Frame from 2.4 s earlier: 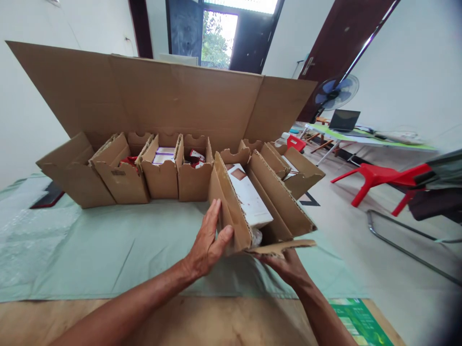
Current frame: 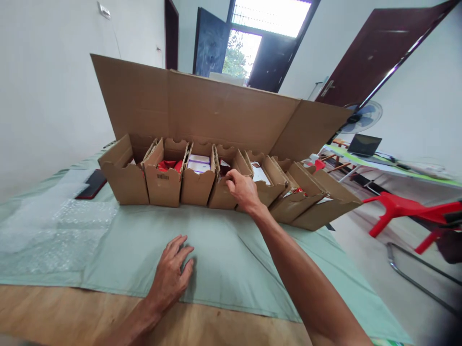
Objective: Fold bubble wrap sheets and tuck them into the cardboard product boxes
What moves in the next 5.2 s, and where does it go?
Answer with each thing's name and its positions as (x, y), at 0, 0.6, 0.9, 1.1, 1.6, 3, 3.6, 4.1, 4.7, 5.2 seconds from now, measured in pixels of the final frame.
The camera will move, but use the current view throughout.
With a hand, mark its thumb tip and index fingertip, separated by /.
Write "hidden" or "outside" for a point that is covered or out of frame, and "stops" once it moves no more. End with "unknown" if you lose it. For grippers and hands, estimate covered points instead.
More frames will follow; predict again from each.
cardboard box with maroon and white snack packets: (227, 178) (279, 282) (285, 280) (246, 233) (216, 207) (225, 203) stops
bubble wrap sheet: (65, 235) (65, 235) (65, 235) (65, 235) (65, 235) (80, 227) (192, 287) (210, 287) (210, 290) (204, 302)
left hand: (188, 258)/(195, 251) (197, 263)/(191, 233) (228, 280)/(217, 234) (208, 264)/(190, 228) (189, 246)/(172, 217) (76, 255)/(84, 257) outside/(189, 295) (168, 291)/(169, 291) (169, 283)/(168, 289) (168, 257)/(171, 251)
right hand: (228, 182)/(224, 175) outside/(383, 320) outside/(314, 311) (268, 263)/(264, 246) (236, 232)/(238, 229) (182, 282)/(177, 271) (237, 299)/(222, 300) (251, 297)/(250, 304) (243, 282)/(247, 288) (234, 324)/(240, 285)

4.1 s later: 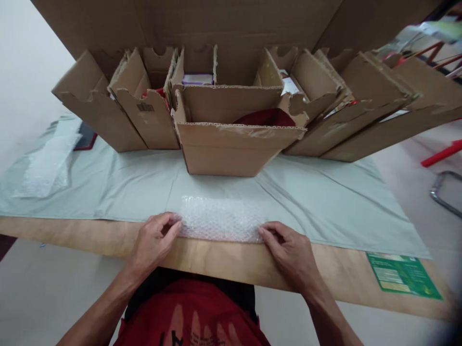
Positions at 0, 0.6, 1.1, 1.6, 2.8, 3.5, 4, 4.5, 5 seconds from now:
bubble wrap sheet: (220, 219) (220, 222) (213, 232) (207, 231) (205, 227) (206, 223) (218, 241) (325, 74) (229, 141)
left hand: (178, 223)/(180, 223) (180, 218)/(180, 222) (174, 198)/(176, 192) (217, 277)/(220, 255) (190, 242)/(197, 244) (188, 237)/(189, 222) (202, 236)/(204, 223) (198, 153)/(210, 150) (197, 153)/(208, 149)
right hand: (261, 227)/(259, 232) (254, 215)/(258, 220) (240, 247)/(250, 218) (232, 248)/(240, 222) (228, 239)/(213, 236) (223, 232)/(213, 226) (238, 241)/(232, 238) (334, 97)/(322, 93) (248, 137)/(248, 144)

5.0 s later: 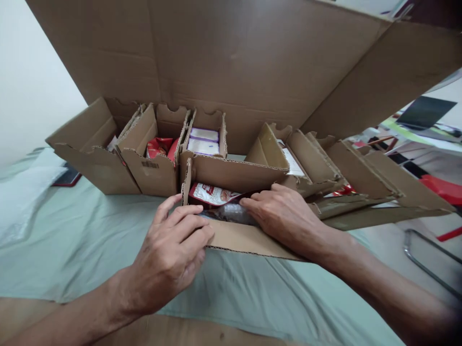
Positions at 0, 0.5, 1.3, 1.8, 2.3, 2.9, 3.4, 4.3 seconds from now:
cardboard box with maroon and white snack packets: (235, 207) (235, 207) (161, 267) (234, 302) (231, 270) (247, 238) (258, 221) (249, 161)
bubble wrap sheet: (232, 211) (253, 154) stops
left hand: (199, 236)/(214, 234) (172, 232)/(167, 199) (115, 308)/(121, 270) outside/(160, 305) outside/(174, 305) (232, 343)/(230, 294) (266, 332)/(248, 268) (252, 258)/(245, 221)
right hand: (252, 208)/(251, 214) (350, 234)/(330, 221) (243, 297)/(238, 269) (296, 310)/(274, 263) (283, 258)/(266, 219) (283, 223)/(263, 192) (280, 215)/(258, 195) (264, 216)/(252, 211)

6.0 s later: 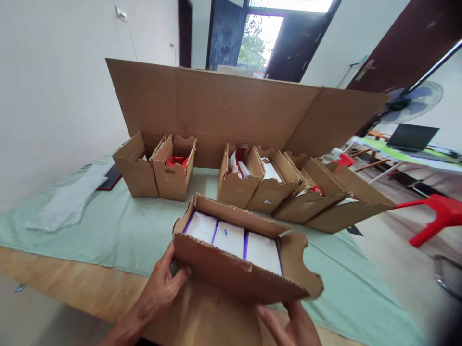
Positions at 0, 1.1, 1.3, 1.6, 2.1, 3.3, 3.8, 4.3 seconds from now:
cardboard box with white and purple packs: (238, 255) (217, 205) stops
bubble wrap sheet: (69, 202) (69, 194) (67, 199) (106, 261) (214, 325) (192, 292) (194, 297) (192, 301)
left hand: (187, 261)/(190, 239) (72, 196)/(64, 193) (62, 199)/(60, 199) (83, 266)/(87, 273) (176, 286)/(171, 293) (177, 251)/(183, 236) (178, 304)/(183, 267) (169, 304)/(177, 267)

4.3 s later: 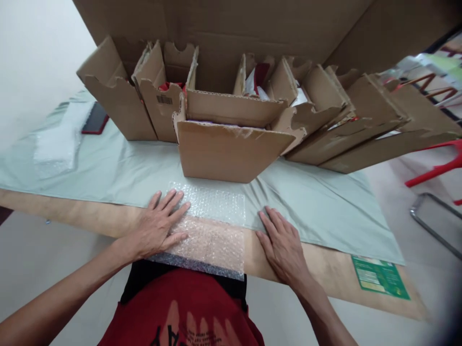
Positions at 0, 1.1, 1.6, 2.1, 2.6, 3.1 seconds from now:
bubble wrap sheet: (206, 229) (201, 236) (207, 221) (207, 223) (207, 215) (215, 230)
left hand: (185, 231)/(189, 205) (157, 243)/(171, 233) (168, 212)/(168, 199) (168, 214)/(164, 211) (186, 233)/(195, 226) (176, 222)/(182, 224)
right hand: (262, 227)/(259, 211) (244, 257)/(233, 255) (241, 220)/(246, 208) (244, 217)/(247, 217) (228, 238)/(220, 228) (253, 225)/(245, 225)

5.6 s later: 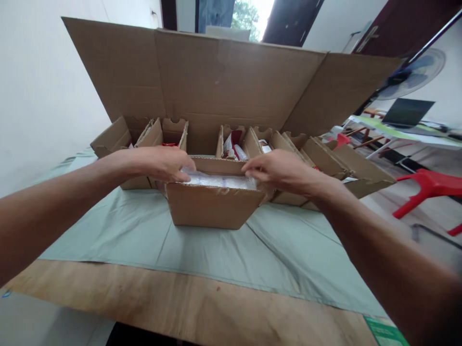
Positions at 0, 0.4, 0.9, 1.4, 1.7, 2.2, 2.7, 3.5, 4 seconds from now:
cardboard box with white and purple packs: (213, 195) (214, 194) (176, 196) (177, 200) (172, 200) (184, 193) (199, 165) (193, 147) (193, 147)
cardboard box with red packets: (166, 137) (166, 137) (166, 137) (166, 137) (166, 137) (166, 137) (166, 137) (166, 137) (151, 215)
bubble wrap sheet: (219, 180) (180, 190) stops
left hand: (188, 171)/(191, 165) (188, 197)/(177, 172) (145, 211)/(129, 183) (171, 259)/(139, 223) (178, 268)/(145, 233) (204, 271)/(180, 234) unknown
right hand: (253, 171)/(256, 177) (245, 202)/(244, 187) (221, 208)/(224, 183) (219, 183)/(221, 169) (211, 179)/(221, 161) (214, 188)/(210, 175) (217, 192)/(214, 188) (174, 168)/(173, 149) (208, 228)/(204, 228)

